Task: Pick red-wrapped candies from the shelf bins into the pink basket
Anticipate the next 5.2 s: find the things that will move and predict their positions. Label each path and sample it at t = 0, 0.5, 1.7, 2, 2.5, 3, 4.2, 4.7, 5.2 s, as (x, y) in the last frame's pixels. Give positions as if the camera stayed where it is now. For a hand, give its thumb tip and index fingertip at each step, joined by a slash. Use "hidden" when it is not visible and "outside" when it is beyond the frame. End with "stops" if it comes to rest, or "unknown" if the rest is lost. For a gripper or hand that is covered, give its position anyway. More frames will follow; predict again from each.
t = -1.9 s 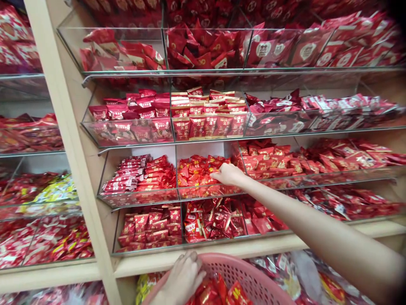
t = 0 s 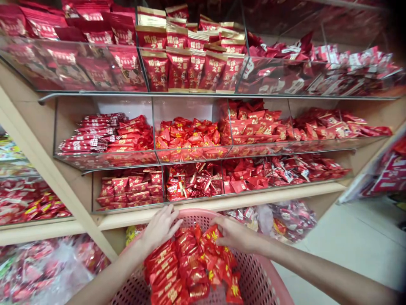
pink perforated plastic basket: (200, 267) (201, 268) (199, 272) (199, 273) (200, 274) (200, 272) (193, 238) (194, 237) (201, 262)
red candy with yellow print: hidden hidden hidden hidden hidden hidden (160, 142) (168, 139) (202, 204)
right hand: (219, 242)/(211, 229) (215, 252)/(208, 234) (205, 267)/(205, 256) (211, 261)/(213, 257) (215, 247)/(224, 254) (217, 237)/(226, 245) (160, 146)/(163, 147) (170, 132)/(173, 136) (206, 197)/(209, 200)

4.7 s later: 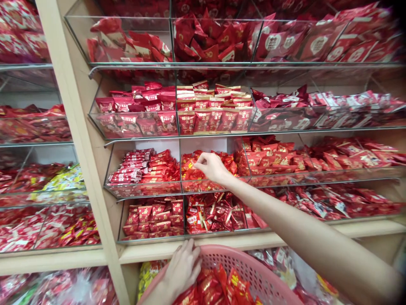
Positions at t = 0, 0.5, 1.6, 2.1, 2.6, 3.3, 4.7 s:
pink perforated plastic basket: (221, 280) outside (221, 289) (219, 277) (216, 270) (219, 271) (220, 275)
red candy with yellow print: (193, 170) (230, 237) hidden hidden hidden hidden hidden
right hand: (195, 164)/(198, 168) (234, 230)/(237, 233) (248, 259)/(242, 264) (197, 170)/(197, 171) (194, 184)/(189, 175) (190, 179)/(187, 177) (194, 172)/(194, 174)

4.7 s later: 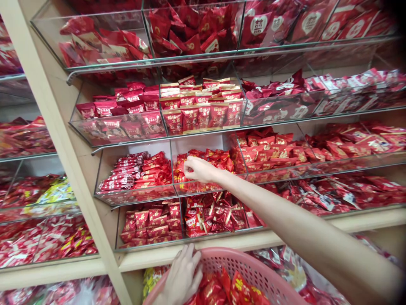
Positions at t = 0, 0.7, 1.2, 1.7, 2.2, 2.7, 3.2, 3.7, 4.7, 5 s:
pink perforated plastic basket: (222, 280) outside outside outside (221, 291) (224, 284) (222, 291) outside outside (222, 300)
red candy with yellow print: (185, 175) (236, 252) (258, 274) (240, 275) (240, 275) (240, 275) (240, 275) hidden hidden hidden
red candy with yellow print: hidden hidden hidden hidden hidden hidden (193, 170) (241, 254) hidden hidden
right hand: (187, 174)/(187, 176) (241, 233)/(244, 242) (253, 252)/(259, 263) (243, 257)/(245, 262) (201, 193)/(205, 199) (188, 184)/(184, 182) (191, 163)/(191, 164) (239, 239)/(244, 246) outside (264, 295)/(262, 295)

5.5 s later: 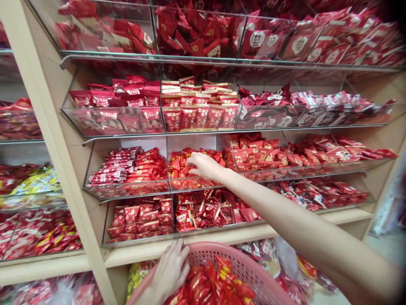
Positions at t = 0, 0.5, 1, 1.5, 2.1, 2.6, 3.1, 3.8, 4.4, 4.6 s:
pink perforated plastic basket: (208, 279) (208, 282) (210, 286) (210, 287) (214, 303) outside outside (207, 280) stops
red candy with yellow print: hidden hidden hidden (190, 168) (195, 157) (241, 261) (243, 275) hidden hidden hidden
right hand: (190, 171)/(188, 168) (188, 165)/(189, 168) (189, 166)/(190, 165) (189, 169)/(190, 168) (200, 152)/(199, 155) (239, 249)/(241, 253) (237, 259)/(238, 262) (203, 156)/(200, 155) (202, 170)/(200, 164) (202, 169)/(201, 165)

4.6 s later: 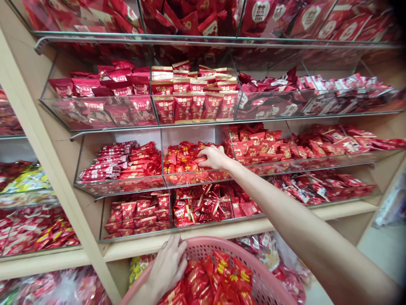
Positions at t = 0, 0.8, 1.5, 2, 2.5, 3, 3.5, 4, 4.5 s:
pink perforated plastic basket: (206, 276) outside (210, 295) (204, 270) (206, 264) (207, 264) (206, 269) (207, 273) (207, 287)
red candy with yellow print: (200, 158) (230, 243) hidden hidden hidden hidden hidden hidden hidden
right hand: (199, 164)/(198, 159) (228, 249)/(223, 239) (259, 295)/(254, 297) (240, 289)/(251, 293) (223, 265)/(232, 254) (189, 157)/(193, 159) (186, 167)/(196, 167) (192, 166)/(195, 167) (195, 159)/(197, 162)

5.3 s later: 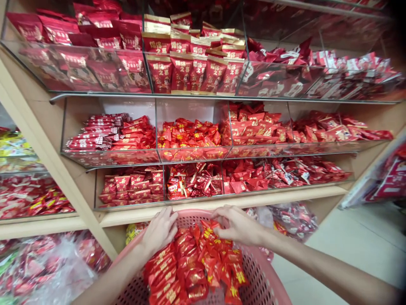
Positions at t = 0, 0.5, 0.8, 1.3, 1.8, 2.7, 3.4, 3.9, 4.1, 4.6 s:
pink perforated plastic basket: (198, 266) (197, 270) (197, 270) (197, 272) (197, 260) (195, 244) (196, 256) (199, 271) (198, 270) (197, 262)
red candy with yellow print: hidden hidden hidden hidden hidden (185, 137) (191, 130) (220, 258) (223, 279) hidden
right hand: (217, 228)/(211, 221) (225, 302)/(215, 276) (222, 294)/(213, 277) outside (188, 296)/(194, 294) (184, 138)/(185, 138) (197, 127)/(197, 131) (223, 257)/(228, 267) (230, 279)/(231, 287) (226, 284)/(225, 282)

